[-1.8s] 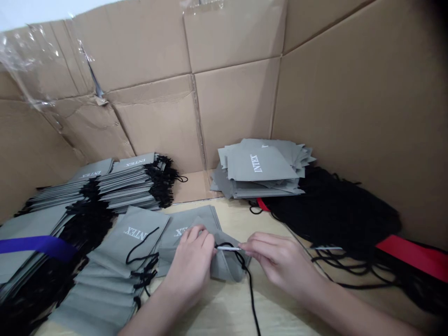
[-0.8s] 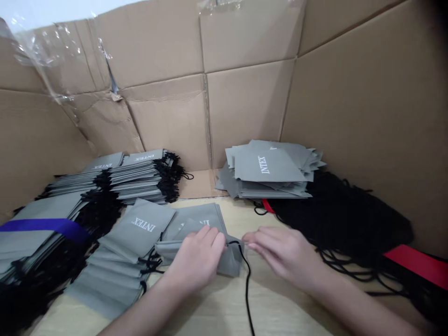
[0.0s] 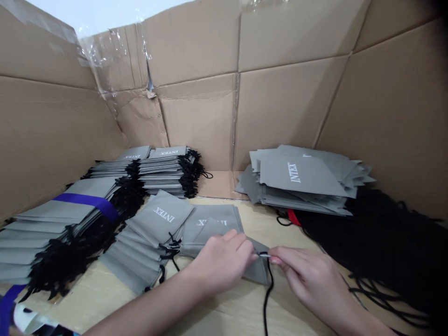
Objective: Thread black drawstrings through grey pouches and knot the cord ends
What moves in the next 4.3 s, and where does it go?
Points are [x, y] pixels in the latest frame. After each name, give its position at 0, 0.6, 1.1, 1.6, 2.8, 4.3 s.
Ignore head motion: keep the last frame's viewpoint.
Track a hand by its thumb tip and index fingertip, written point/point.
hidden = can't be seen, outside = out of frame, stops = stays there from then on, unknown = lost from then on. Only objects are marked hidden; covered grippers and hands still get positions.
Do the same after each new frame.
grey INTEX pouch: [224, 256] [240, 227] [233, 230] [239, 235] [240, 235] [247, 232]
black drawstring: [270, 285] [277, 263] [276, 262] [276, 263] [278, 264] [287, 265]
long metal threading needle: [263, 256] [281, 228] [273, 231] [276, 237] [282, 239] [287, 234]
left hand: [256, 254]/[246, 257] [213, 218]/[215, 210] [198, 213]/[200, 212] [202, 216]/[202, 216] [194, 223]/[202, 223] [201, 214]/[199, 226]
right hand: [281, 254]/[273, 264] [296, 229]/[290, 238] [282, 234]/[275, 232] [277, 232]/[273, 241] [281, 239]/[289, 245] [282, 233]/[293, 241]

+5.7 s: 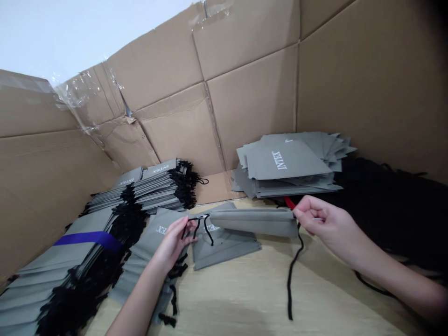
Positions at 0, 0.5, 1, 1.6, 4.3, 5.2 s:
grey INTEX pouch: [252, 222] [250, 228] [250, 228] [256, 223] [252, 232] [238, 240]
black drawstring: [300, 238] [306, 240] [303, 234] [311, 230] [306, 234] [295, 259]
left hand: [189, 218]/[193, 222] [162, 213]/[168, 218] [172, 212]/[173, 209] [184, 232]/[185, 232] [176, 213]/[183, 210] [214, 241]/[203, 256]

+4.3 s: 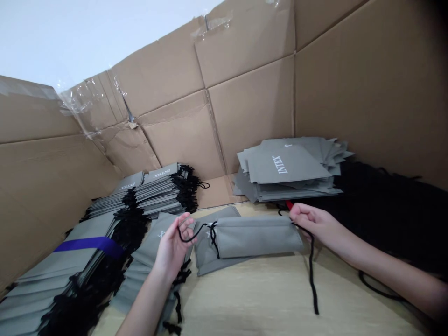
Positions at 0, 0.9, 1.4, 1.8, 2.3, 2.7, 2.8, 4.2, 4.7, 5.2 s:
grey INTEX pouch: [256, 236] [243, 244] [232, 238] [226, 238] [227, 240] [231, 246] [231, 247] [220, 246] [221, 247] [224, 254]
black drawstring: [310, 238] [300, 263] [283, 250] [260, 222] [273, 242] [272, 239] [274, 241] [262, 242] [266, 247] [279, 257]
long metal threading needle: hidden [289, 226] [296, 210] [322, 193] [282, 214] [277, 234] stops
left hand: [180, 218]/[187, 214] [218, 246]/[208, 261] [210, 238]/[198, 252] [200, 233]/[192, 246] [204, 238]/[195, 250] [209, 244]/[199, 256] [209, 244]/[200, 257] [196, 237]/[183, 252] [196, 241]/[182, 253] [199, 247]/[183, 256]

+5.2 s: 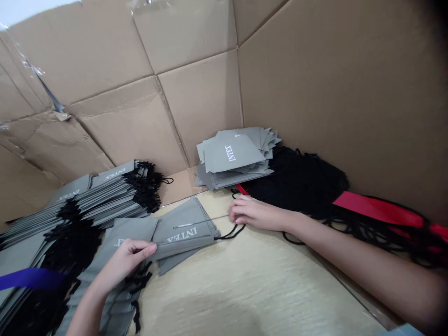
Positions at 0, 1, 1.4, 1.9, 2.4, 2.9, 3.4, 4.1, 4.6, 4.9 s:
grey INTEX pouch: [183, 245] [182, 243] [183, 243] [180, 236] [186, 239] [195, 236] [211, 236] [211, 245] [215, 246] [215, 251]
black drawstring: [230, 234] [229, 230] [230, 232] [225, 214] [226, 213] [228, 210] [227, 200] [224, 218] [222, 218] [224, 211]
left hand: [157, 244]/[139, 259] [157, 247]/[137, 259] [156, 250]/[139, 263] [153, 243]/[146, 258] [157, 242]/[161, 241] [223, 223]/[225, 208] [216, 206]/[216, 216] [221, 222]/[222, 220] [225, 221]/[227, 233] [220, 212]/[220, 231]
right hand: [234, 224]/[235, 225] [241, 219]/[245, 225] [242, 233]/[244, 229] [241, 204]/[242, 207] [238, 196]/[238, 200] [241, 199]/[242, 203] [244, 188]/[244, 192] [223, 219]/[234, 226] [229, 200]/[227, 214] [218, 226]/[220, 219]

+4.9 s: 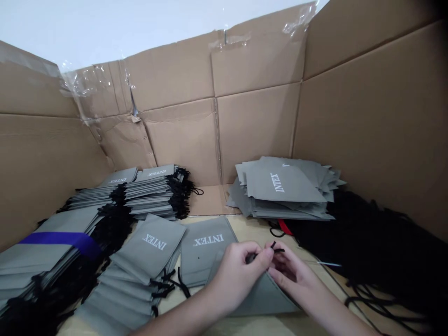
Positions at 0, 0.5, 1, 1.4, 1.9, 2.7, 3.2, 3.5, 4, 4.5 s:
grey INTEX pouch: [258, 295] [261, 299] [265, 308] [258, 313] [257, 314] [247, 323] [253, 324] [257, 322] [260, 332] outside
black drawstring: [273, 250] [274, 255] [275, 261] [276, 276] [276, 284] [274, 292] [262, 263] [260, 262] [263, 267] [260, 260]
left hand: [271, 249]/[266, 272] [275, 250]/[272, 262] [280, 261]/[269, 254] [281, 282]/[274, 264] [282, 296]/[277, 274] [282, 302]/[276, 286] [262, 267]/[263, 260] [259, 266]/[262, 260] [260, 270]/[264, 265] [260, 263]/[260, 266]
right hand: [265, 265]/[262, 256] [272, 259]/[270, 260] [286, 266]/[272, 266] [283, 279]/[264, 284] [284, 295]/[266, 296] [295, 309]/[276, 309] [269, 256]/[270, 261] [267, 260]/[269, 265] [268, 260]/[266, 271] [267, 258]/[267, 267]

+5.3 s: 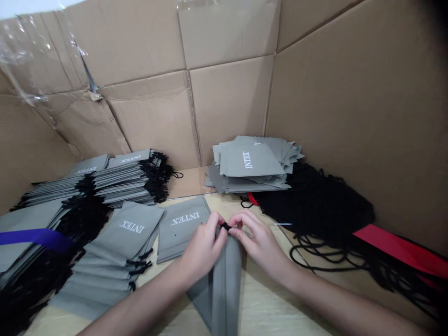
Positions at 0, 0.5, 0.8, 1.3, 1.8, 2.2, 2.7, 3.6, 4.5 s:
grey INTEX pouch: [226, 283] [217, 280] [216, 282] [218, 283] [220, 282] [213, 282] [219, 281] [214, 284] [213, 281]
black drawstring: [225, 226] [229, 225] [227, 228] [227, 227] [229, 225] [228, 225] [226, 225] [235, 238] [234, 236]
left hand: [225, 228]/[228, 228] [230, 230]/[233, 228] [227, 232]/[228, 231] [228, 230]/[228, 230] [237, 228]/[230, 226] [234, 228]/[228, 225] [228, 227]/[220, 229] [232, 239]/[233, 240] [235, 240]/[237, 234]
right hand: [232, 226]/[231, 228] [232, 223]/[236, 228] [229, 226]/[233, 227] [229, 225]/[231, 229] [231, 224]/[233, 228] [230, 224]/[232, 229] [231, 222]/[231, 228] [234, 227]/[238, 233] [236, 228]/[238, 237]

